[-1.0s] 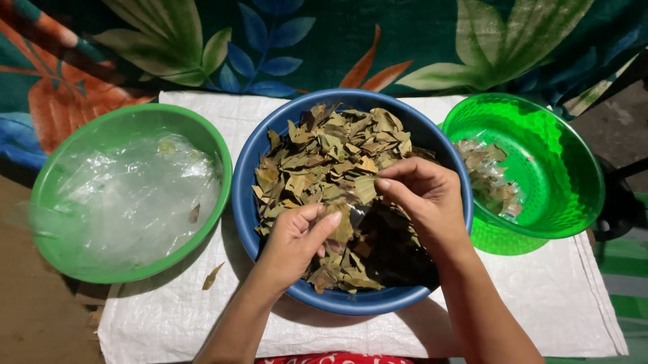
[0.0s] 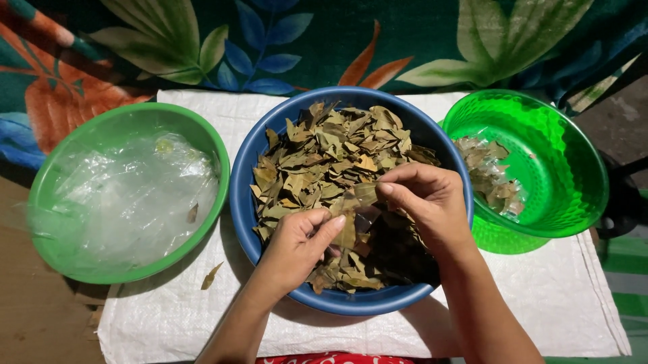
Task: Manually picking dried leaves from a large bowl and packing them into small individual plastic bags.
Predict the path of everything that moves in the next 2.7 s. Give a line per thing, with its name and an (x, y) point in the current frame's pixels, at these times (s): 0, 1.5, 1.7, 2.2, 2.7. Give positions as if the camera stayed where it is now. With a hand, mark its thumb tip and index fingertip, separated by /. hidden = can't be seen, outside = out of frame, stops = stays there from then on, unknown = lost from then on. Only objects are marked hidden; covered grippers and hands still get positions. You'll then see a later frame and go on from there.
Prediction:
pale green dried leaf: (366, 193) (355, 213) hidden hidden hidden
left hand: (347, 216)/(342, 246) (346, 221)/(349, 227) (346, 233)/(348, 215) (348, 229)/(339, 211) (353, 233)/(356, 224)
right hand: (379, 187)/(381, 179) (357, 219)/(362, 205) (369, 205)/(367, 198) (362, 215)/(364, 210) (355, 223)/(368, 213)

